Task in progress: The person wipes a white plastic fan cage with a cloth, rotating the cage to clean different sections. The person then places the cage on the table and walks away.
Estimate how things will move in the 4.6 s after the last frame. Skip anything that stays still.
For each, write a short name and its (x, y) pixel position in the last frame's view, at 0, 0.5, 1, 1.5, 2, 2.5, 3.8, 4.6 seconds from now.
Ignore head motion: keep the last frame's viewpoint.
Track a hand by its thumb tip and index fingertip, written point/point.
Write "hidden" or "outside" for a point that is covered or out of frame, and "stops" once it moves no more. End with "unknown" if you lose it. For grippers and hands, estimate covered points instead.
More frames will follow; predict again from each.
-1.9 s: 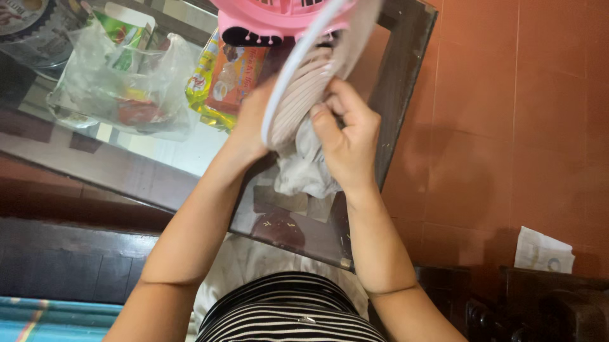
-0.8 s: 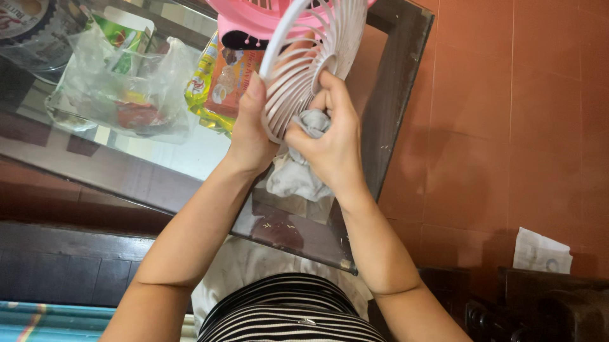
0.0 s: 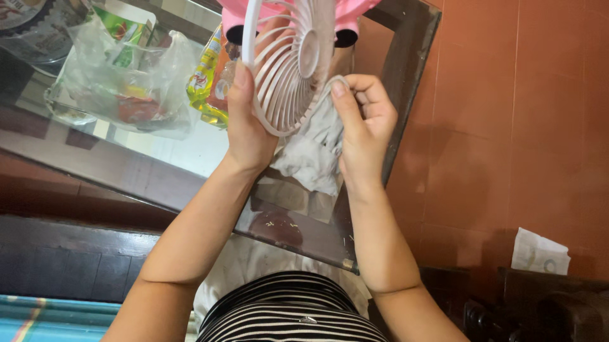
white plastic fan cage: (290, 55) (309, 53) (307, 56) (308, 52) (315, 54) (314, 54) (286, 54) (298, 58)
white-grey cleaning cloth: (312, 147) (301, 169) (299, 172) (301, 170) (305, 166) (303, 172) stops
left hand: (239, 67)/(282, 36) (263, 86)/(297, 39) (253, 74)/(293, 40) (274, 93)/(302, 42) (273, 89)/(306, 43) (267, 76)/(301, 41) (219, 78)/(269, 38) (210, 55)/(275, 29)
right hand: (336, 83)/(338, 83) (295, 114)/(307, 110) (292, 130)/(306, 126) (299, 113)/(312, 113) (305, 107)/(318, 112) (297, 126)/(311, 127) (306, 134)/(310, 126) (305, 124)/(312, 114)

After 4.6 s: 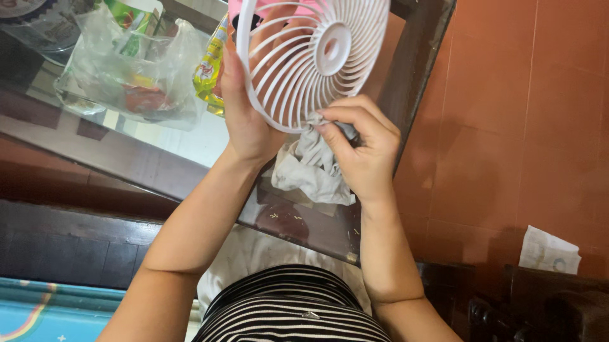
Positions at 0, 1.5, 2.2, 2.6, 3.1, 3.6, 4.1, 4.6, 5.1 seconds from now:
white plastic fan cage: (312, 52) (299, 53) (315, 52) (287, 49) (301, 55) (290, 55) (291, 54) (327, 56) (329, 43)
white-grey cleaning cloth: (310, 166) (316, 153) (309, 166) (301, 168) (304, 174) (303, 165) (321, 150) (318, 177) (343, 142)
left hand: (222, 47)/(289, 21) (246, 54)/(294, 17) (243, 74)/(294, 35) (200, 60)/(263, 22) (209, 66)/(262, 25) (203, 85)/(258, 43) (199, 49)/(270, 32) (343, 138)/(324, 51) (321, 101)/(328, 72)
right hand: (317, 121)/(324, 110) (333, 109)/(338, 101) (305, 117)/(331, 98) (298, 119)/(302, 110) (309, 133)/(310, 125) (307, 136)/(304, 125) (362, 103)/(359, 92) (351, 99)/(320, 91) (376, 94)/(377, 85)

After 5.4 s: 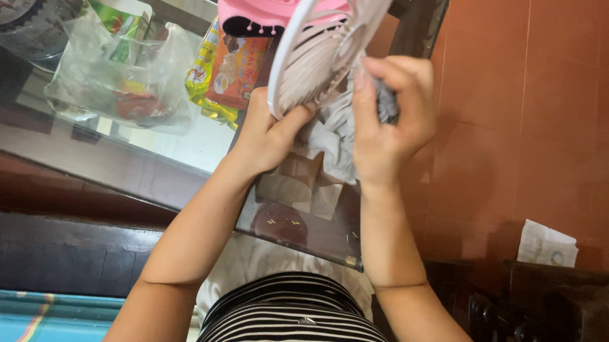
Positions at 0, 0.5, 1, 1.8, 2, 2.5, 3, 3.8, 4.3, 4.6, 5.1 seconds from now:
white plastic fan cage: (325, 46) (333, 50) (342, 54) (331, 57) (335, 52) (344, 60) (353, 58) (356, 58) (354, 57) (353, 56) (347, 56)
white-grey cleaning cloth: (338, 135) (335, 134) (336, 133) (326, 142) (328, 136) (344, 127) (345, 129) (342, 128) (341, 128) (342, 127) (337, 127)
left hand: (310, 108)/(319, 98) (310, 110)/(315, 103) (307, 113)/(323, 78) (310, 115)/(316, 91) (308, 115)/(321, 86) (320, 119)/(322, 95) (325, 114)/(327, 84) (325, 116)/(332, 83) (326, 115)/(333, 81) (327, 110)/(335, 80) (325, 112)/(337, 75)
right hand: (362, 72)/(371, 65) (361, 76)/(359, 67) (351, 79)/(353, 74) (341, 81)/(343, 72) (347, 80)/(347, 71) (352, 83)/(392, 79) (366, 76)/(405, 75) (363, 79)/(388, 97) (360, 76)/(390, 92) (362, 69)/(372, 68) (354, 78)/(359, 70)

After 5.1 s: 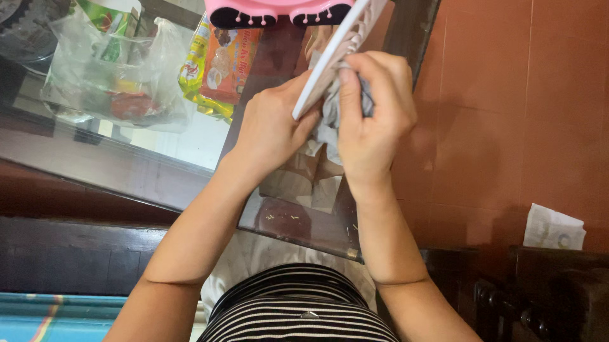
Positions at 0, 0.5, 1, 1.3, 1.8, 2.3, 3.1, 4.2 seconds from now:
white plastic fan cage: (341, 48) (342, 46) (339, 43) (351, 52) (332, 43) (330, 41) (333, 39) (263, 37)
white-grey cleaning cloth: (333, 122) (332, 124) (312, 125) (304, 132) (313, 134) (300, 126) (305, 130) (328, 111)
left hand: (321, 107)/(331, 68) (321, 107)/(326, 72) (308, 110)/(309, 87) (299, 109)/(309, 85) (298, 102)/(305, 82) (304, 98)/(305, 86) (305, 97)/(310, 85) (289, 62)/(272, 35)
right hand: (348, 70)/(353, 62) (345, 70)/(344, 57) (321, 82)/(316, 69) (304, 103)/(300, 93) (310, 101)/(320, 91) (294, 92)/(296, 73) (309, 83)/(314, 65) (373, 93)/(376, 86)

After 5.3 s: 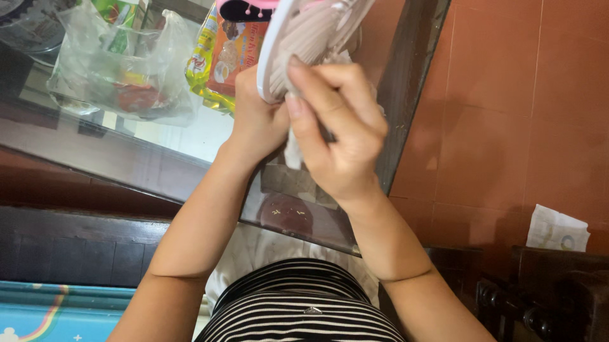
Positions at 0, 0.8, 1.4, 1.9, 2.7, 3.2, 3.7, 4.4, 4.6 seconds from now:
white plastic fan cage: (310, 36) (306, 33) (306, 37) (332, 42) (341, 38) (329, 45) stops
white-grey cleaning cloth: (299, 133) (316, 108) (303, 131) (325, 122) (333, 117) (312, 147) (315, 143) (329, 121) (346, 108)
left hand: (313, 82)/(312, 68) (304, 82)/(305, 63) (309, 80)/(310, 42) (303, 89)/(324, 38) (328, 90)/(328, 64) (320, 95)/(328, 60) (319, 84)/(328, 47) (307, 83)/(323, 63) (318, 88)/(325, 71)
right hand: (294, 98)/(297, 65) (325, 75)/(323, 63) (290, 97)/(305, 82) (330, 68)/(338, 69) (337, 71)/(345, 72) (294, 112)/(301, 106) (308, 91)/(318, 102) (337, 72)/(343, 74) (361, 56)/(364, 63)

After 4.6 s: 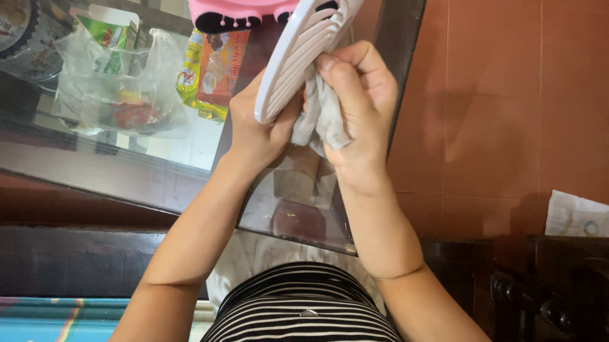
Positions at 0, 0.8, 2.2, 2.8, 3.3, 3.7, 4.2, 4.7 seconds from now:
white plastic fan cage: (304, 49) (299, 45) (298, 49) (315, 51) (296, 50) (296, 42) (277, 37) (293, 47)
white-grey cleaning cloth: (322, 110) (298, 135) (317, 113) (313, 123) (290, 141) (303, 118) (297, 148) (314, 120)
left hand: (296, 93)/(301, 76) (291, 98)/(289, 68) (300, 77)/(299, 48) (280, 89)/(296, 41) (290, 88)/(290, 43) (287, 89)/(290, 49) (291, 86)/(284, 67) (292, 95)/(286, 64)
right hand: (331, 58)/(335, 65) (294, 86)/(298, 86) (325, 62)/(319, 65) (317, 70)/(319, 77) (275, 100)/(286, 100) (306, 61)/(320, 70) (285, 116)/(291, 108) (324, 73)/(329, 64)

